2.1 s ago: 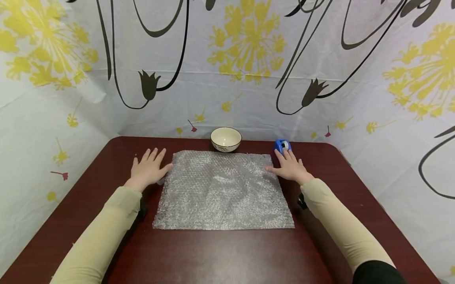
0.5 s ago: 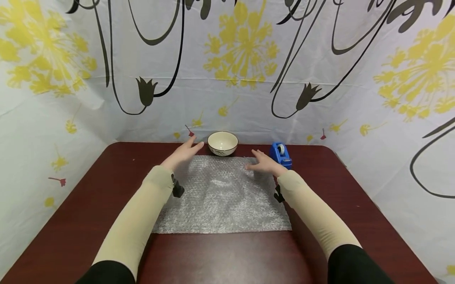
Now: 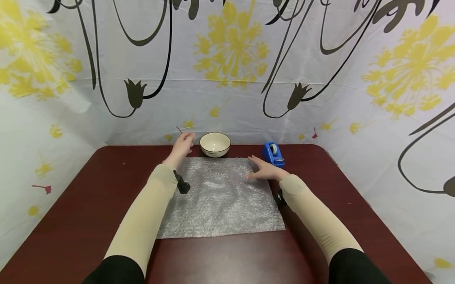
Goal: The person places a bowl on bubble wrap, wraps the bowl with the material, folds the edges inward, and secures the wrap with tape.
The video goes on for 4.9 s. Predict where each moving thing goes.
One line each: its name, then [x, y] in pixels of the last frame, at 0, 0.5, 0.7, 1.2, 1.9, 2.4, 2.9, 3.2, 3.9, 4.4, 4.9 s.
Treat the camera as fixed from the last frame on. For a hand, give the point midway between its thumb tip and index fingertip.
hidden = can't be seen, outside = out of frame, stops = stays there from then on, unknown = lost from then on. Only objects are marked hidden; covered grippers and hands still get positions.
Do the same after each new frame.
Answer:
cream ceramic bowl: [215, 144] [215, 144] [215, 144] [215, 144] [216, 145] [215, 145] [215, 144] [216, 142] [216, 143] [216, 160] [218, 173]
left hand: [198, 133] [204, 137] [204, 138] [205, 140] [207, 140] [208, 144] [207, 143] [208, 139] [207, 140] [206, 156] [207, 168]

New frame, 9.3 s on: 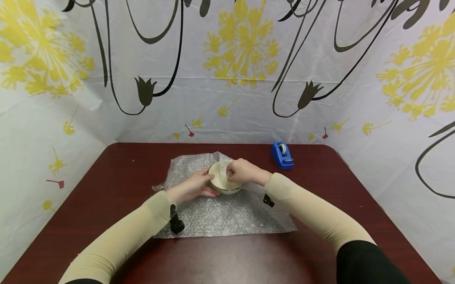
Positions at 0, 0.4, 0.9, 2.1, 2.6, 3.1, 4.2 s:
bubble wrap sheet: [223, 198] [223, 198] [222, 198] [222, 200] [223, 201] [220, 200] [212, 198]
left hand: [217, 172] [217, 171] [224, 171] [233, 200] [233, 199] [233, 199] [230, 201]
right hand: [235, 178] [230, 183] [236, 186] [251, 169] [267, 185] [261, 185] [248, 172]

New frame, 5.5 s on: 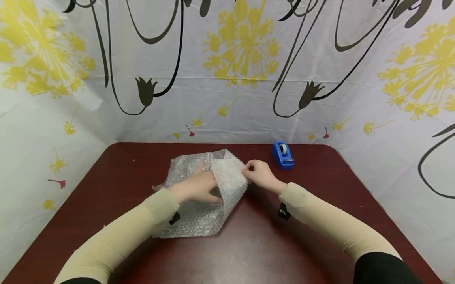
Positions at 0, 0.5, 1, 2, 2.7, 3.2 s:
left hand: [229, 192] [224, 169] [250, 189] [247, 196] [247, 194] [243, 196]
right hand: [248, 172] [247, 172] [246, 171] [251, 171] [240, 185] [238, 188]

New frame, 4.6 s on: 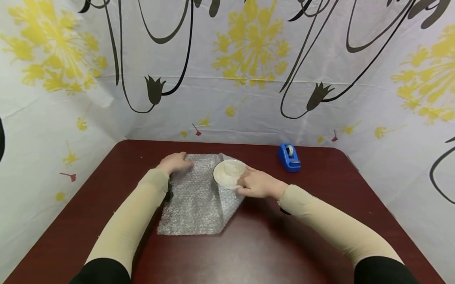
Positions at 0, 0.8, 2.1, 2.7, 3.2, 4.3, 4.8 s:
left hand: [193, 157] [195, 149] [242, 168] [244, 179] [240, 185] [215, 166] [194, 179]
right hand: [244, 191] [244, 192] [243, 191] [242, 190] [237, 185] [238, 190] [237, 190]

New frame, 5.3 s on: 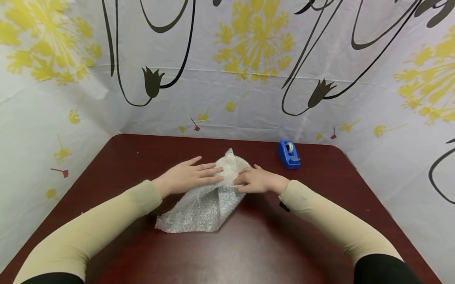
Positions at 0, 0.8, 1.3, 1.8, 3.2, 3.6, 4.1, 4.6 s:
bubble wrap sheet: [213, 194] [225, 190] [229, 179] [232, 175] [235, 172] [232, 172] stops
left hand: [213, 177] [225, 188] [229, 181] [230, 180] [234, 179] [242, 191] stops
right hand: [238, 187] [238, 188] [242, 190] [241, 185] [240, 182] [240, 182] [242, 181] [243, 179]

